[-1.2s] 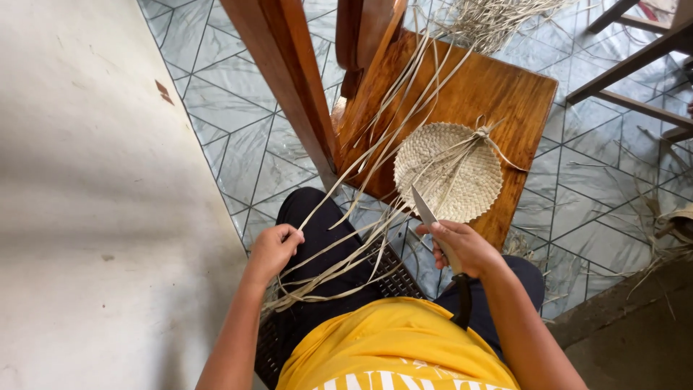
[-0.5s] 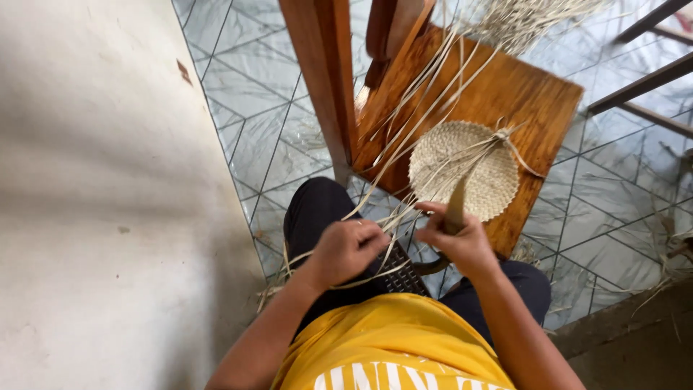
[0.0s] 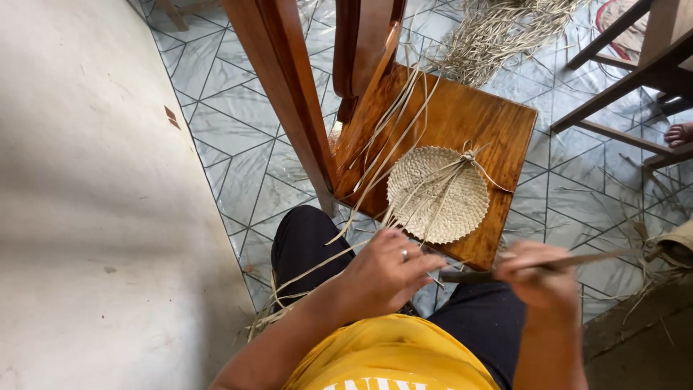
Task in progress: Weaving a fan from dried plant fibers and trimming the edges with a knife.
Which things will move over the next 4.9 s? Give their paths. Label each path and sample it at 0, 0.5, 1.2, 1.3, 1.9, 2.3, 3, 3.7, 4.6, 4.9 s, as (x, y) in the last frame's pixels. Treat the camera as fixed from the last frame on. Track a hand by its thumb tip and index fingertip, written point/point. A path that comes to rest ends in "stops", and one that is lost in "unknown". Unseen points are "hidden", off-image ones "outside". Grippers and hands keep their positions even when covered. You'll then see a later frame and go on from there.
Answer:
knife with curved black handle: (531, 268) (518, 174) (501, 242) (504, 246) (483, 269) (479, 275) (474, 278) (473, 271) (451, 261) (407, 240)
dried plant fiber strip: (384, 163) (397, 155) (424, 80) hidden hidden hidden hidden hidden hidden hidden
dried plant fiber strip: hidden hidden hidden hidden (396, 115) (398, 124) (369, 148) (372, 135) (370, 147) (374, 141)
left hand: (428, 281)/(442, 262) (350, 198)/(352, 207) (410, 101)/(416, 110) (404, 146)/(395, 146) (386, 156)/(378, 155) (388, 140)/(391, 150) (355, 223)/(363, 215) (316, 201)/(316, 200) (313, 233)/(313, 226) (313, 233)/(311, 234)
right hand: (524, 279)/(514, 269) (510, 135)/(508, 138) (505, 219)/(491, 226) (507, 226)/(494, 233) (484, 244)/(475, 250) (480, 248)/(471, 256) (475, 251)/(465, 257) (477, 249)/(466, 255) (442, 250)/(439, 240) (399, 237)/(398, 231)

